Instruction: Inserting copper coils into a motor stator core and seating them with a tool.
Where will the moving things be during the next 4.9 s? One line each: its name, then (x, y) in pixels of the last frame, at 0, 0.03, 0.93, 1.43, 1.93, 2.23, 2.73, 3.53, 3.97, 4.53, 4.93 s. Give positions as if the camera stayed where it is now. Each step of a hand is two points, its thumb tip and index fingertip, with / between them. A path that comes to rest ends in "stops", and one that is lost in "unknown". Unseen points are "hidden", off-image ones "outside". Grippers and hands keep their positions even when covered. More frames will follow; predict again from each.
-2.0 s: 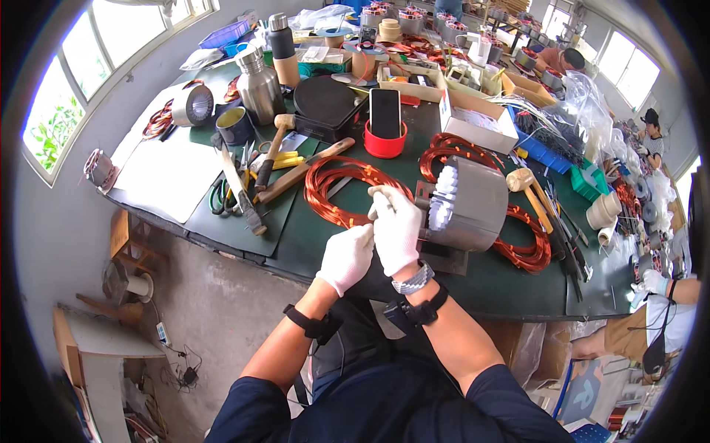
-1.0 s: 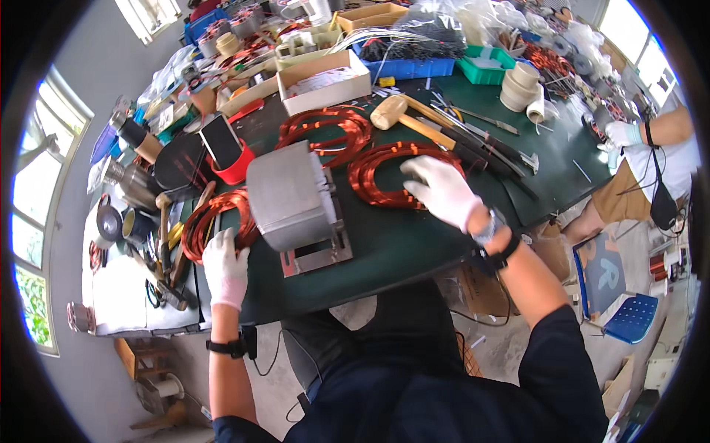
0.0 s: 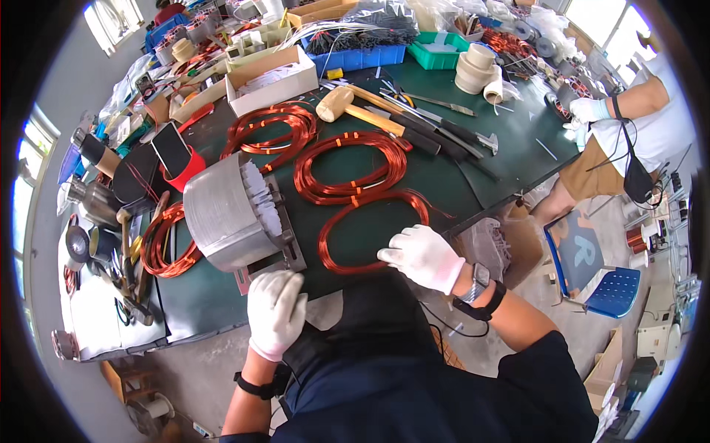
thin copper coil loop: (374, 231) (375, 230) (370, 224) (371, 217) (366, 237) stops
thick copper coil loop: (351, 168) (351, 168) (344, 158) (325, 150) (366, 196) (379, 200) (373, 213) (371, 217) (385, 173) (336, 204) (351, 204)
left hand: (302, 294)/(299, 275) (309, 294)/(309, 275) (371, 280)/(376, 253) (380, 220)/(365, 188) (363, 251)/(330, 212) (364, 219)/(359, 223) (336, 239)/(337, 241) (343, 245)/(335, 249) (278, 200)/(306, 227) (278, 234)/(295, 245) (292, 244)/(311, 247)
right hand: (391, 257)/(391, 251) (392, 263)/(390, 257) (364, 129)/(358, 118) (359, 130)/(355, 118) (416, 169)/(408, 161) (414, 180)/(413, 150) (407, 189)/(404, 180) (396, 158)/(401, 180) (341, 238)/(307, 191) (364, 249)/(350, 216) (354, 246)/(353, 242)

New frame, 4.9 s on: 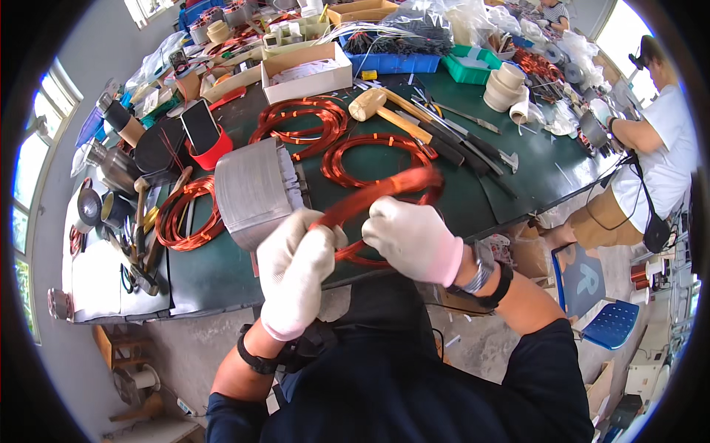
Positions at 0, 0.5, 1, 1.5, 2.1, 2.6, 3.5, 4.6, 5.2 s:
thick copper coil loop: (377, 199) (371, 200) (377, 202) (334, 170) (325, 156) (321, 167) (362, 174) (355, 186) (387, 179)
left hand: (319, 230)/(336, 236) (316, 222)/(331, 231) (304, 231)/(322, 234) (223, 190)/(259, 198) (235, 158)/(269, 174) (307, 149)/(309, 166) (292, 166)/(289, 151) (324, 141)/(319, 169) (325, 173)/(321, 167)
right hand: (373, 241)/(373, 237) (370, 245)/(369, 239) (423, 222)/(415, 224) (548, 241)/(550, 234) (349, 243)/(343, 229) (343, 174)/(328, 117) (321, 212)/(322, 203) (319, 248)/(322, 238) (341, 228)/(336, 157)

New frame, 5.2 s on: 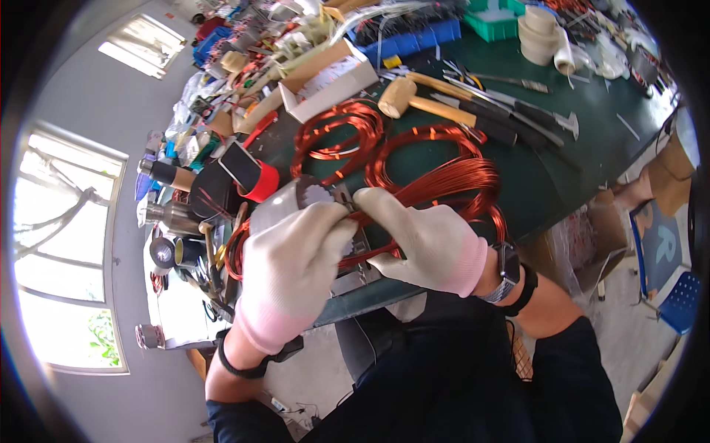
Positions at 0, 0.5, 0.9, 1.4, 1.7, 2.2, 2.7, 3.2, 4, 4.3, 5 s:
thick copper coil loop: (416, 205) (404, 175) (404, 192) (413, 206) (413, 204) (413, 205) (416, 214) (418, 210) (401, 220) (406, 242) (404, 249)
steel stator core with white slot liners: (291, 213) (289, 255) (288, 281) (298, 272) (297, 272) (302, 261) (296, 278) (299, 260) (302, 250) stops
left hand: (340, 224)/(335, 218) (361, 301)/(349, 274) (362, 313)/(352, 288) (221, 283)/(257, 265) (214, 281)/(246, 271) (229, 310)/(266, 274) (229, 316)/(250, 282) (223, 333)/(257, 281) (202, 295)/(222, 260) (198, 294)/(216, 263) (203, 295)/(214, 268)
right hand: (383, 258)/(356, 192) (387, 217)/(378, 148) (396, 233)/(379, 164) (404, 245)/(388, 184) (406, 243)/(390, 180) (402, 241)/(390, 177) (408, 250)/(397, 193) (410, 245)/(402, 181) (392, 254)/(373, 199) (391, 253)/(368, 217) (368, 237)/(354, 221)

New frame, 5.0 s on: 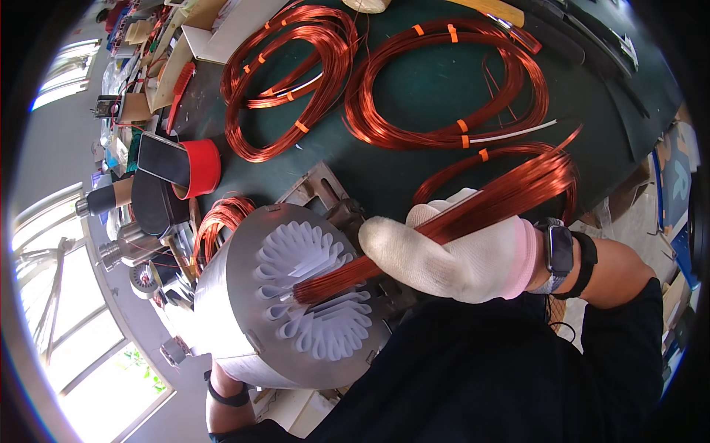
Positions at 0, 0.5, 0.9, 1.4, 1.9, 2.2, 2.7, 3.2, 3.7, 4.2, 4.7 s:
thick copper coil loop: (435, 227) (428, 218) (429, 222) (431, 232) (378, 234) (349, 236) (311, 214) (305, 189) (319, 173) (319, 203) (369, 188)
right hand: (389, 253)/(358, 235) (381, 262)/(339, 221) (391, 266)/(346, 224) (352, 282)/(314, 263) (376, 380)/(323, 413) (404, 233)/(407, 226) (323, 240)/(324, 232) (322, 217)/(323, 206) (323, 222)/(307, 197) (350, 206)/(330, 186) (394, 201)/(374, 180)

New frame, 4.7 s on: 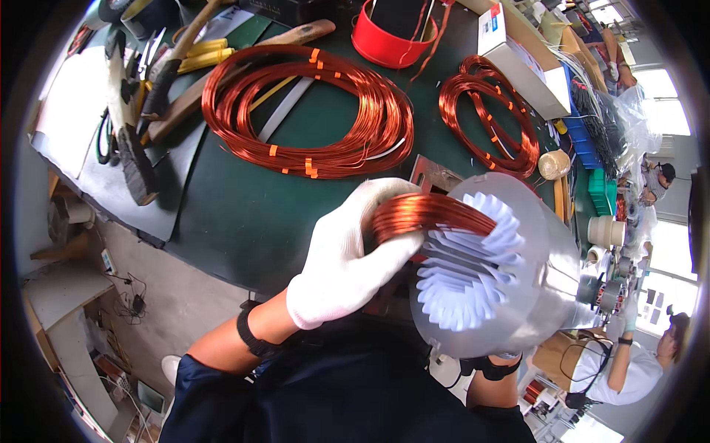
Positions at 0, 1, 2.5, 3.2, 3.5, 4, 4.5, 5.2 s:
thick copper coil loop: (430, 217) (466, 204) (441, 216) (460, 190) stops
steel stator core with white slot liners: (496, 266) (496, 266) (496, 266) (504, 265) (516, 281) (499, 261) stops
left hand: (406, 240)/(410, 193) (373, 171)/(395, 129) (496, 98)/(458, 155) (415, 290)/(409, 197) (428, 282)/(428, 221) (397, 275)/(413, 251) (393, 272)/(424, 251) (395, 268)/(424, 249)
right hand: (511, 259)/(506, 239) (504, 244)/(503, 227) (530, 156)/(505, 179) (512, 322)/(529, 249) (525, 326)/(525, 248) (499, 323)/(486, 284) (497, 319)/(486, 289) (494, 312)/(482, 280)

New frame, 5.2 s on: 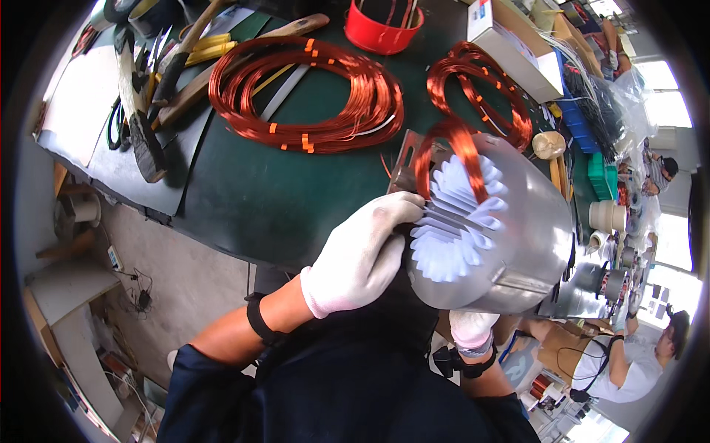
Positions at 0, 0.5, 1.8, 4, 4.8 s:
left hand: (390, 237)/(416, 215) (338, 254)/(346, 230) (311, 203)/(319, 190) (146, 175)/(157, 149) (270, 179)/(276, 155)
right hand: (494, 290)/(481, 258) (465, 280)/(478, 229) (462, 251)/(479, 214) (513, 266)/(508, 251) (510, 282)/(508, 267)

